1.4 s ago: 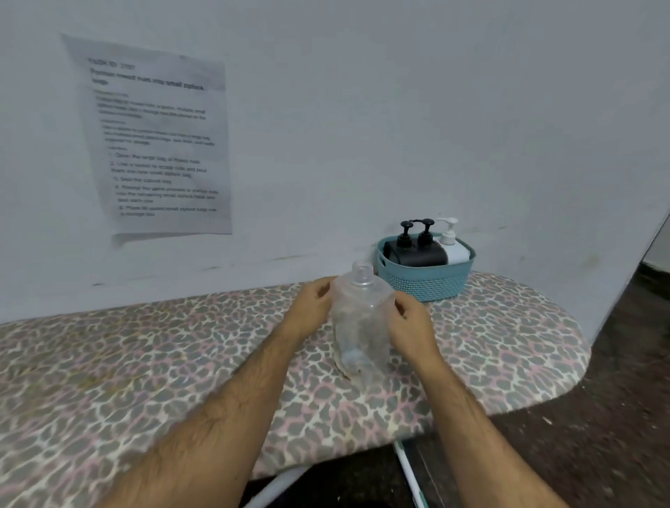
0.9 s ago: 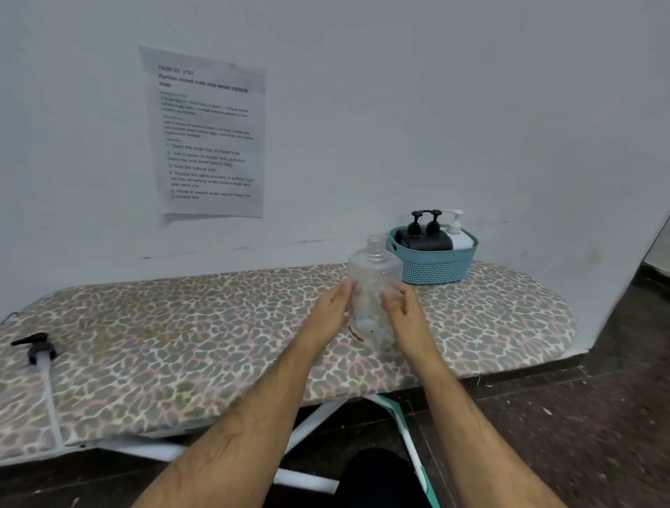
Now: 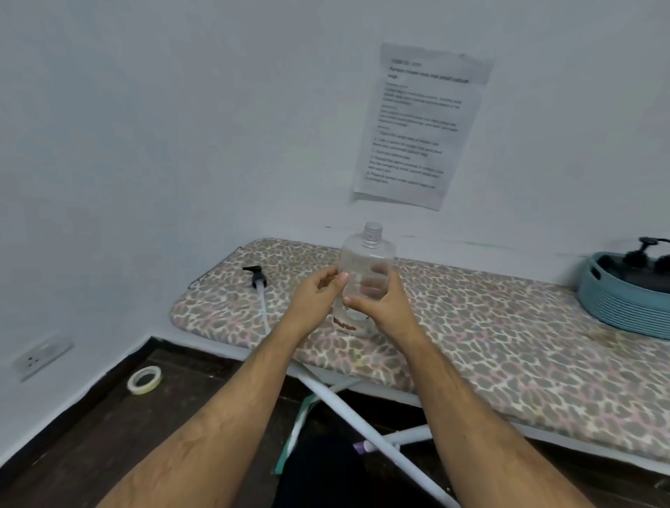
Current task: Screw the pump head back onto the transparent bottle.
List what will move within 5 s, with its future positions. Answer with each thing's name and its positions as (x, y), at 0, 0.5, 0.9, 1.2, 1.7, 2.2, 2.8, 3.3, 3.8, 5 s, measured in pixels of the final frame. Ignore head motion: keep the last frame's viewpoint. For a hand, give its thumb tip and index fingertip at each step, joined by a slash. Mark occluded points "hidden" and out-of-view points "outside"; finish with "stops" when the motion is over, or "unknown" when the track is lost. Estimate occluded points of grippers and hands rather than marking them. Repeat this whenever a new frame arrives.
black pump head with white tube: (259, 281) (258, 276) (258, 272) (266, 271) (303, 201) (323, 71) (337, 65) (357, 182) (358, 217) (358, 219)
left hand: (346, 273)/(348, 267) (284, 258)/(281, 261) (270, 268)/(260, 284) (278, 269)/(268, 280) (308, 190)/(308, 203) (321, 61)/(326, 72) (338, 60)/(333, 63) (365, 180)/(361, 170) (365, 221)/(360, 211) (372, 217)/(364, 219)
right hand: (340, 300)/(369, 266) (336, 303)/(359, 273) (337, 305)/(358, 275) (336, 305)/(357, 277) (337, 304)/(358, 279) (337, 301)/(361, 279) (334, 301)/(364, 280) (334, 301)/(365, 281) (334, 301)/(362, 279) (336, 303)/(358, 284)

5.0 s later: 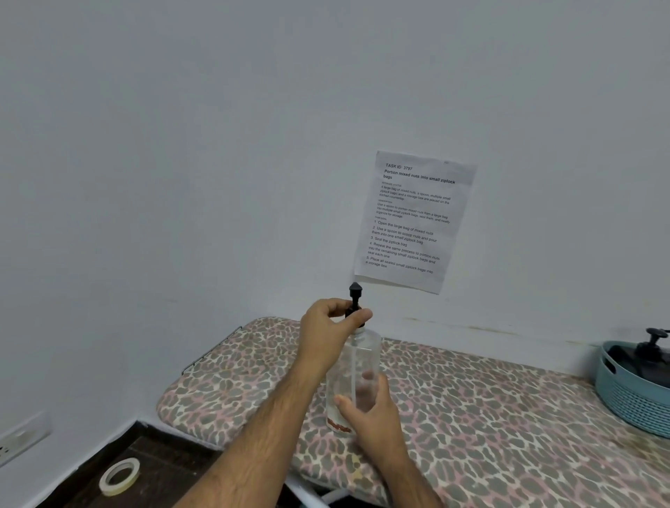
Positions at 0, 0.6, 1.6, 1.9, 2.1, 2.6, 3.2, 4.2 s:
transparent plastic bottle: (354, 380) (354, 380) (355, 381) (355, 381) (354, 381) (354, 382) (353, 381) (381, 368)
black pump head with white tube: (355, 311) (355, 312) (357, 316) (355, 314) (355, 315) (355, 315) (355, 315) (386, 304)
left hand: (368, 309)/(361, 309) (371, 309)/(365, 307) (359, 316)/(361, 309) (374, 320)/(360, 307) (360, 318)/(357, 301) (370, 319)/(351, 295) (364, 319)/(360, 301) (369, 362)/(366, 347)
right hand: (333, 398)/(357, 374) (330, 396)/(363, 373) (331, 397)/(363, 372) (330, 394)/(363, 371) (331, 396)/(362, 372) (331, 398)/(363, 371) (333, 397)/(360, 373) (385, 390)/(400, 357)

